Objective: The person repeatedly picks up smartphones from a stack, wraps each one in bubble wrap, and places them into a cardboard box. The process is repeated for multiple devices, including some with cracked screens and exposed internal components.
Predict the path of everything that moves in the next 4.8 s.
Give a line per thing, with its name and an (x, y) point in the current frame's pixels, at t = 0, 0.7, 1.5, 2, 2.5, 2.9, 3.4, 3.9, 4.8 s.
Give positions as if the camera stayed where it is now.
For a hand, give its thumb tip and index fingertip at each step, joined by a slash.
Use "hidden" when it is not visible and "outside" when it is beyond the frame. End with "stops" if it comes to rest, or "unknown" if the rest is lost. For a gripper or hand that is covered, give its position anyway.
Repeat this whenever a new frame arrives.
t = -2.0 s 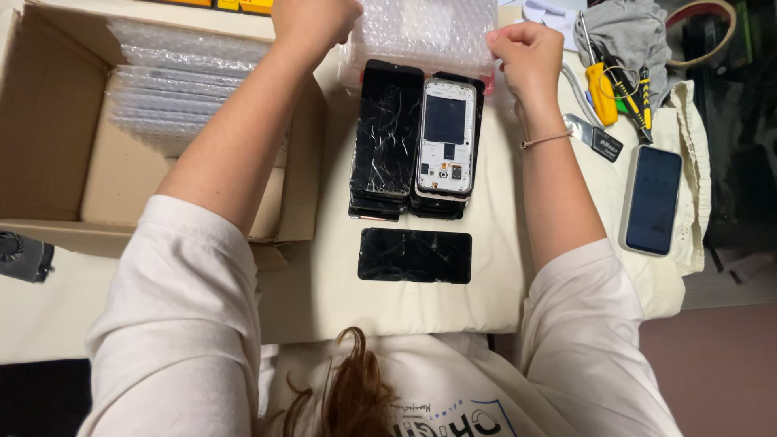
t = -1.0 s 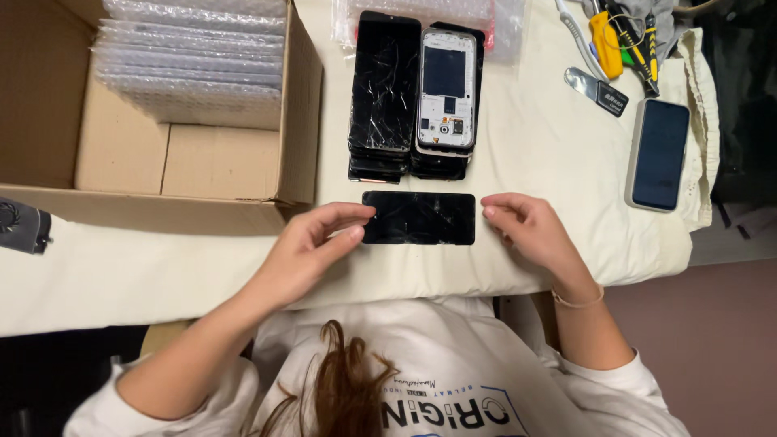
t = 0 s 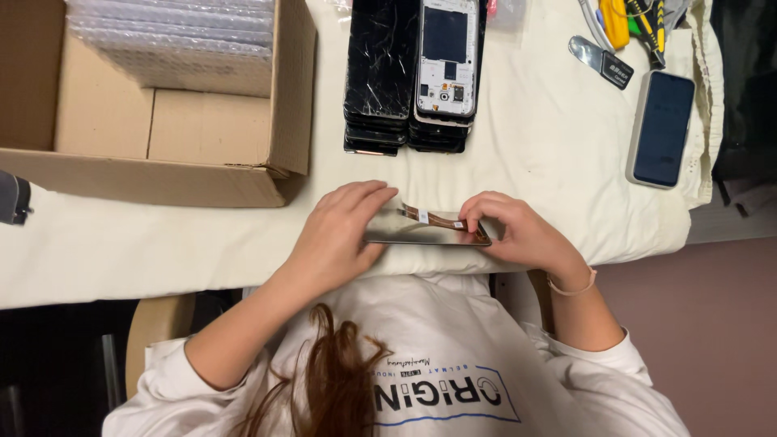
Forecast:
cracked black phone screen with long flex cable: (427, 227) (426, 168) (379, 58) (382, 54) (380, 45) stops
shattered black phone screen: hidden hidden hidden hidden hidden hidden (179, 80) (120, 25) (403, 130)
clear bubble wrap pouch: (180, 68) (180, 68) (180, 68) (180, 68) (180, 68) (180, 68) (176, 81) (114, 26) (403, 128)
left hand: (379, 241)/(395, 195) (403, 212)/(404, 212) (368, 125)/(376, 128) (373, 114)/(373, 126) (381, 128)/(378, 147) (170, 135)/(178, 144) (101, 157)/(89, 151) (126, 156)/(65, 123) (403, 215)/(376, 106)
right hand: (464, 241)/(474, 232) (471, 138)/(474, 117) (406, 128)/(399, 132) (401, 134)/(390, 140) (394, 145)/(386, 153) (233, 80)/(222, 66) (236, 95)/(220, 68) (183, 38)/(200, 53) (439, 170)/(441, 137)

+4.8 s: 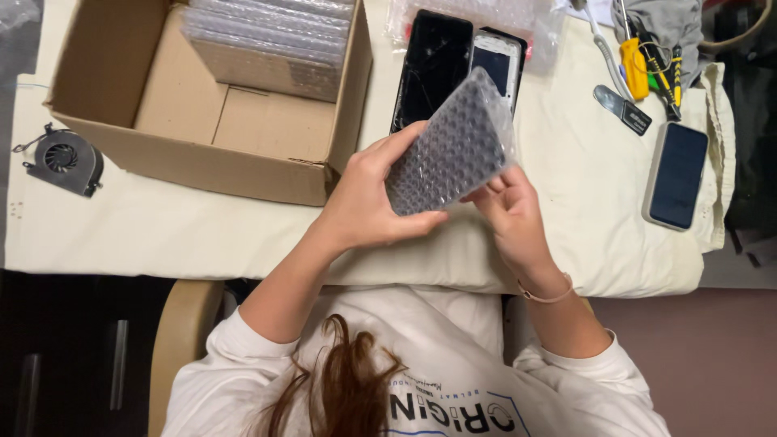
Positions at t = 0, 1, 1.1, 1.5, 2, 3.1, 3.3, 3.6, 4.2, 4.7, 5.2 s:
shattered black phone screen: (449, 148) (439, 200) (444, 198) (464, 193) (464, 197) (497, 191) (504, 189) (517, 187) (534, 182) (544, 180) (552, 174)
clear bubble wrap pouch: (452, 146) (433, 199) (439, 196) (461, 188) (450, 185) (435, 178) (434, 177) (435, 177) (432, 175) (423, 176) (412, 172)
left hand: (447, 219)/(434, 123) (414, 232)/(458, 166) (429, 235)/(462, 157) (385, 177)/(381, 156) (378, 176)/(376, 166) (363, 171)/(359, 162) (363, 171)/(360, 162) (366, 170)/(365, 163) (364, 171)/(363, 163) (356, 175)/(354, 165) (338, 175)/(336, 166)
right hand: (474, 189)/(478, 160) (479, 213)/(476, 209) (486, 207)/(480, 206) (525, 211)/(521, 213) (525, 206)/(521, 214) (559, 198)/(556, 205) (567, 196)/(564, 202) (570, 191)/(571, 198) (584, 187)/(580, 194) (590, 185)/(607, 200) (598, 182)/(619, 199)

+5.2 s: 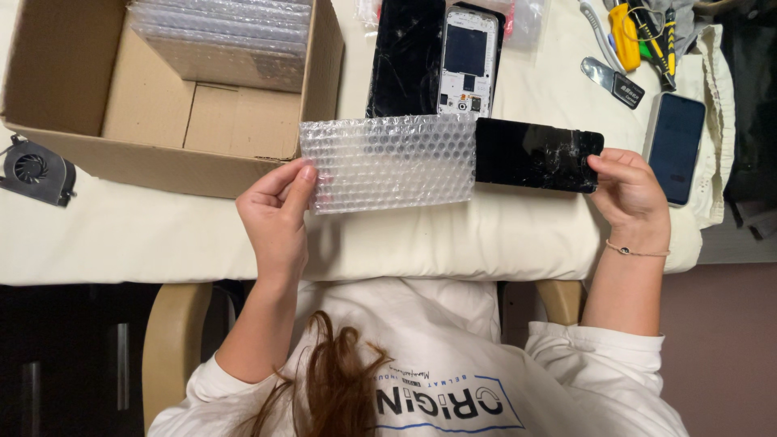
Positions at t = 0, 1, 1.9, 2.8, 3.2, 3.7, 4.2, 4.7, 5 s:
shattered black phone screen: (538, 155) (419, 204) (429, 192) (429, 192) (429, 192) (429, 194) (466, 219) (489, 229) (504, 138)
clear bubble wrap pouch: (388, 163) (362, 144) outside outside outside stops
left hand: (310, 170)/(309, 161) (268, 165)/(264, 152) outside outside (412, 68)/(419, 45) (384, 203)/(377, 169) (399, 223)/(410, 188) (460, 238)/(480, 216) (472, 203)/(478, 168)
right hand: (588, 160)/(610, 177) (471, 195)/(478, 211) outside outside (514, 48)/(518, 52) (467, 214)/(480, 179) (497, 236)/(489, 245) (519, 242)/(498, 252) (522, 99)/(529, 57)

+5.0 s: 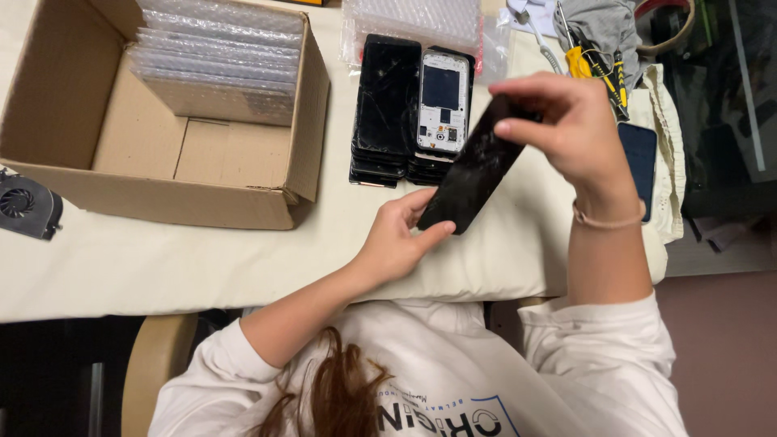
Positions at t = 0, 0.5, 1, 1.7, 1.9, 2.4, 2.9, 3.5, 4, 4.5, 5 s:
shattered black phone screen: (476, 164) (452, 98) (443, 94) (432, 109) (439, 96) stops
silver-backed phone screen with orange connector: hidden hidden hidden hidden hidden (209, 102) (267, 131) (409, 218) (397, 218) (408, 218) (413, 214)
clear bubble wrap pouch: (218, 98) (218, 98) (218, 98) (218, 98) (218, 98) (200, 106) (243, 135) (402, 216) (393, 215) (405, 216) (411, 211)
left hand: (452, 225)/(456, 191) (446, 168)/(423, 167) (424, 175)/(434, 155) (388, 194)/(402, 171) (349, 210)/(353, 186) (285, 250)/(288, 243) (311, 231)/(265, 204) (391, 248)/(404, 175) (377, 255)/(400, 179) (389, 251)/(396, 177) (342, 216)/(345, 199)
right hand: (491, 130)/(494, 93) (447, 60)/(441, 30) (434, 56)/(431, 32) (407, 64)/(402, 46) (306, 87)/(299, 75) (275, 103)/(268, 113) (308, 120)/(330, 89) (474, 193)/(483, 181) (451, 227)/(453, 211) (452, 222)/(449, 222) (462, 216)/(461, 222)

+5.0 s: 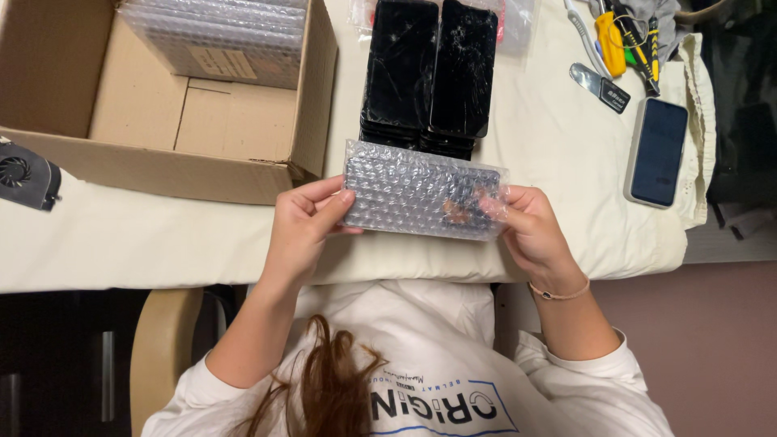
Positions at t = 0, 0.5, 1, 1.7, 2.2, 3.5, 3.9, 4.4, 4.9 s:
silver-backed phone screen with orange connector: (424, 194) (424, 195) (430, 197) (439, 191) (447, 189) (464, 184) (470, 183) (473, 180) (476, 177)
clear bubble wrap pouch: (422, 191) (418, 189) (410, 190) (390, 182) (377, 176) (350, 171) (339, 170) (331, 171) (303, 165)
left hand: (349, 195)/(353, 176) (340, 194)/(347, 180) (330, 192)/(335, 176) (321, 201)/(314, 165) (305, 197)/(299, 166) (281, 194)/(274, 163) (270, 195)/(262, 165) (262, 195)/(253, 165) (231, 192)/(223, 164)
right hand: (476, 197)/(474, 204) (488, 197)/(479, 204) (499, 193)/(485, 201) (504, 189)/(493, 197) (518, 187)/(505, 193) (535, 182)/(523, 187) (539, 182)/(527, 188) (542, 179)/(529, 185) (544, 177)/(532, 185)

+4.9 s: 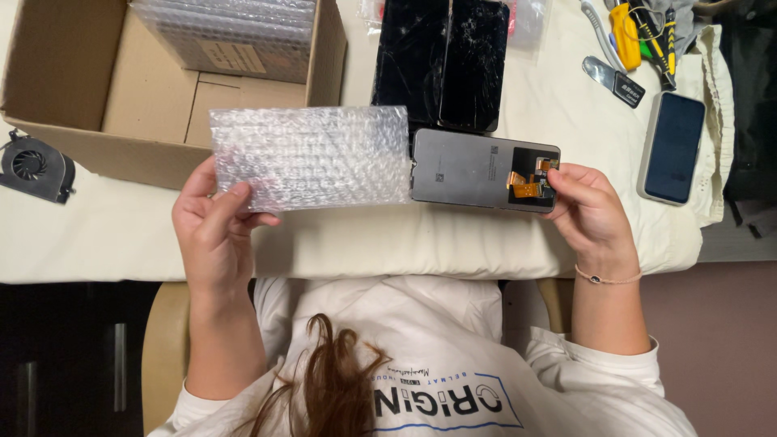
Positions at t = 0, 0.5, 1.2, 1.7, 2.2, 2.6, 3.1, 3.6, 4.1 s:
silver-backed phone screen with orange connector: (484, 171) (445, 191) (447, 201) (420, 196) stops
clear bubble wrap pouch: (311, 158) (312, 153) (347, 164) (434, 120) outside outside outside outside outside
left hand: (239, 184)/(231, 156) (237, 182)/(234, 154) (271, 183)/(265, 154) (363, 145)/(351, 107) outside outside outside outside (392, 191)/(405, 159)
right hand: (554, 172)/(542, 180) (502, 188)/(494, 193) (473, 200)/(485, 217) (510, 151)/(511, 156) outside outside outside outside (487, 199)/(493, 171)

